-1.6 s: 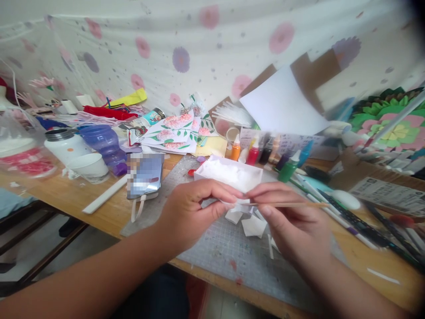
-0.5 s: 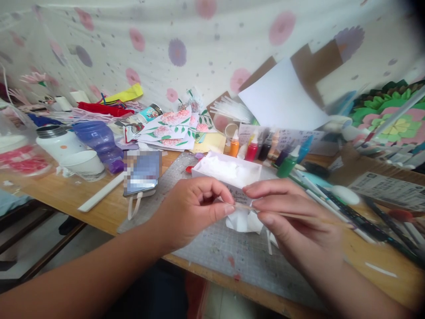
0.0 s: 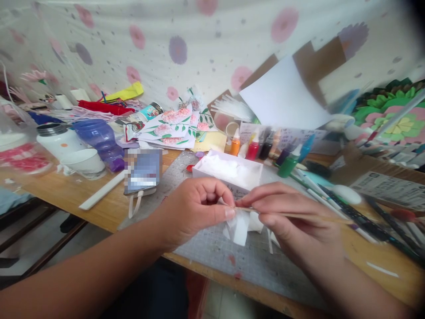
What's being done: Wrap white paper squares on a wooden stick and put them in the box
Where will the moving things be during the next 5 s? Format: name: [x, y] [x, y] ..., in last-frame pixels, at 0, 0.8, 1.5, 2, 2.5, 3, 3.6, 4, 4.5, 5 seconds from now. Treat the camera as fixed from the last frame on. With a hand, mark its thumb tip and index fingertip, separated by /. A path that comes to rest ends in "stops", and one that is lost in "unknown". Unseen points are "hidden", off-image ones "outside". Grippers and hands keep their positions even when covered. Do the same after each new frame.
thin wooden stick: [292, 215] [288, 217] [286, 218] [283, 215] [279, 213] [279, 211] [270, 202] [278, 170] [266, 176] [262, 170]
white paper square: [238, 225] [234, 231] [232, 232] [231, 231] [230, 211] [230, 197] [233, 192] [206, 164] hidden hidden
left hand: [238, 211]/[229, 212] [238, 217]/[227, 217] [238, 220]/[229, 218] [235, 216]/[229, 219] [231, 206]/[231, 208] [232, 201]/[234, 197] [237, 202]/[232, 199] [209, 164]/[208, 168] [213, 168]/[219, 169] [215, 174]/[221, 175]
right hand: [257, 218]/[251, 211] [253, 219]/[244, 216] [253, 222]/[244, 218] [251, 220]/[242, 219] [249, 217]/[241, 216] [248, 211]/[242, 209] [247, 200]/[242, 199] [261, 170]/[258, 174] [249, 176]/[246, 179] [250, 173]/[248, 176]

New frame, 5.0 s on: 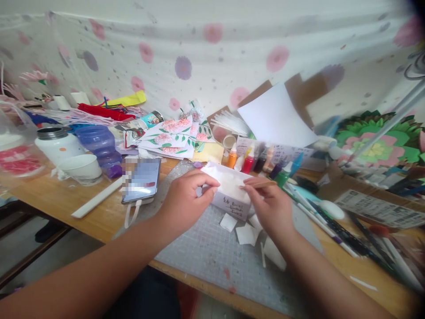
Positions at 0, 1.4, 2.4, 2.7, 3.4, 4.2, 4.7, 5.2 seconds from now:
thin wooden stick: [258, 185] [280, 212] [272, 224] [273, 222] [275, 210] [276, 204] [280, 213] [282, 216]
white paper square: hidden [226, 207] [230, 202] [231, 202] [237, 201] [234, 206] [229, 209] [229, 210]
left hand: [214, 187]/[220, 187] [232, 206]/[235, 197] [234, 196]/[231, 210] [236, 196]/[232, 211] [235, 207]/[231, 210] [225, 185]/[226, 177] [237, 210]/[230, 201] [238, 210]/[229, 200]
right hand: [247, 187]/[245, 190] [258, 213]/[258, 210] [245, 222]/[241, 215] [246, 219]/[243, 213] [252, 210]/[250, 210] [255, 205]/[255, 206] [257, 214]/[255, 212] [255, 218]/[255, 216]

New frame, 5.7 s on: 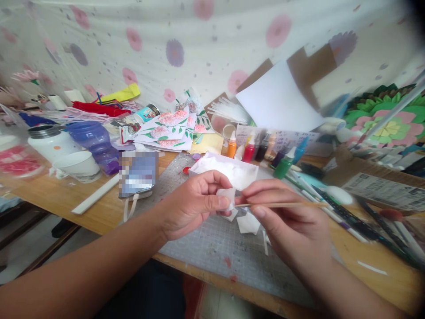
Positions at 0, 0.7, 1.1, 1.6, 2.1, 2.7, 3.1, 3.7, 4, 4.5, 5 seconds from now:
thin wooden stick: [282, 205] [283, 207] [282, 211] [279, 211] [278, 211] [279, 210] [279, 210] [278, 208] [276, 206] [270, 190] [269, 183]
white paper square: [226, 200] [224, 200] [222, 201] [221, 201] [221, 202] [221, 203] [221, 203] [223, 201] [223, 200] [233, 196] [233, 187]
left hand: [235, 203]/[229, 190] [233, 207]/[231, 194] [233, 209]/[228, 195] [235, 211]/[228, 196] [234, 212]/[227, 196] [236, 212]/[227, 196] [236, 213]/[226, 198] [237, 208]/[226, 195] [235, 208]/[225, 194] [230, 198]/[227, 197] [228, 188]/[229, 192]
right hand: [251, 206]/[245, 206] [253, 209]/[247, 205] [251, 210]/[244, 207] [251, 209]/[243, 208] [250, 210]/[242, 209] [250, 210]/[242, 208] [250, 210]/[242, 209] [248, 209]/[240, 208] [246, 208]/[238, 208] [249, 195]/[246, 195] [249, 186]/[247, 188]

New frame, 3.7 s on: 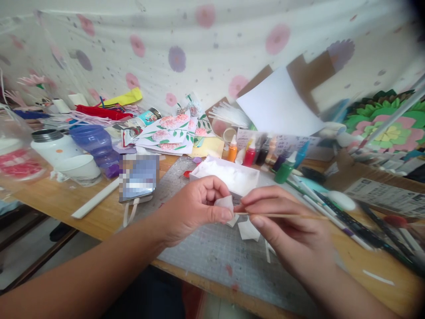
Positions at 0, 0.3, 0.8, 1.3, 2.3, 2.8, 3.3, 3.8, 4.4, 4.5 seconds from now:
thin wooden stick: [281, 215] [279, 214] [273, 196] [272, 188] [275, 172] [275, 179] [276, 200] [279, 204] stops
white paper square: [224, 207] [224, 206] [235, 201] [235, 192] [208, 172] hidden hidden hidden hidden hidden
white paper square: [232, 222] [232, 222] [232, 222] [232, 222] [232, 222] [236, 220] [237, 200] [237, 204] stops
left hand: [239, 215]/[228, 200] [237, 214]/[227, 200] [231, 203]/[229, 202] [230, 193]/[231, 197] [212, 179]/[216, 166] [226, 218]/[233, 222] [233, 198]/[226, 202] [237, 198]/[232, 207] stops
right hand: [250, 215]/[242, 215] [249, 215]/[241, 215] [251, 201]/[249, 202] [251, 192]/[250, 194] [262, 177]/[259, 180] [263, 178]/[260, 182] [253, 202]/[250, 206] [252, 207]/[250, 209] stops

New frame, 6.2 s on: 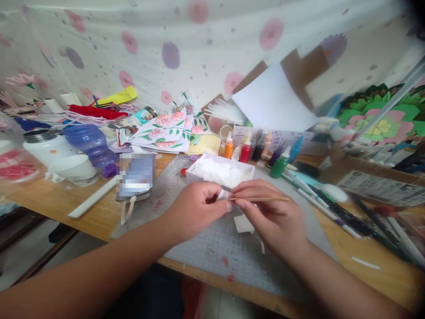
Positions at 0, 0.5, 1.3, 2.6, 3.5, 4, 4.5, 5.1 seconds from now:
thin wooden stick: [260, 199] [262, 191] [268, 179] [263, 194] [264, 192] [264, 192] [264, 193] [261, 198]
left hand: [233, 203]/[229, 213] [225, 193]/[222, 204] [219, 189]/[219, 201] [227, 195]/[227, 204] [229, 197]/[228, 205] [229, 199]/[228, 208] [229, 199]/[228, 207] [226, 201]/[226, 209]
right hand: [239, 200]/[233, 204] [241, 196]/[236, 198] [251, 181]/[250, 186] [240, 197]/[234, 197] [243, 197]/[241, 197] [244, 197]/[241, 197] [242, 197]/[238, 199] [240, 201]/[233, 203]

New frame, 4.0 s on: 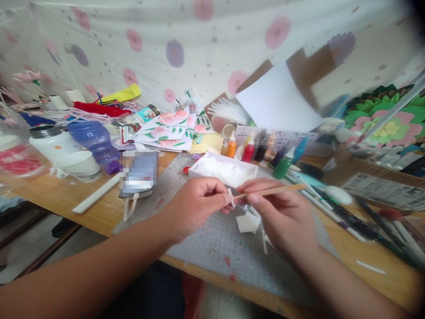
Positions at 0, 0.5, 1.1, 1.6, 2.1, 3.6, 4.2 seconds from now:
thin wooden stick: [270, 191] [269, 193] [266, 198] [267, 198] [265, 199] [275, 188] [274, 191]
left hand: [233, 198]/[231, 206] [232, 197]/[231, 206] [230, 200]/[229, 208] [230, 200]/[228, 207] [230, 199]/[228, 207] [230, 191]/[229, 196] [234, 199]/[231, 203]
right hand: [248, 196]/[246, 196] [247, 196]/[243, 198] [244, 200]/[238, 202] [244, 202]/[239, 205] [244, 202]/[237, 205] [253, 190]/[250, 192] [253, 194]/[252, 194]

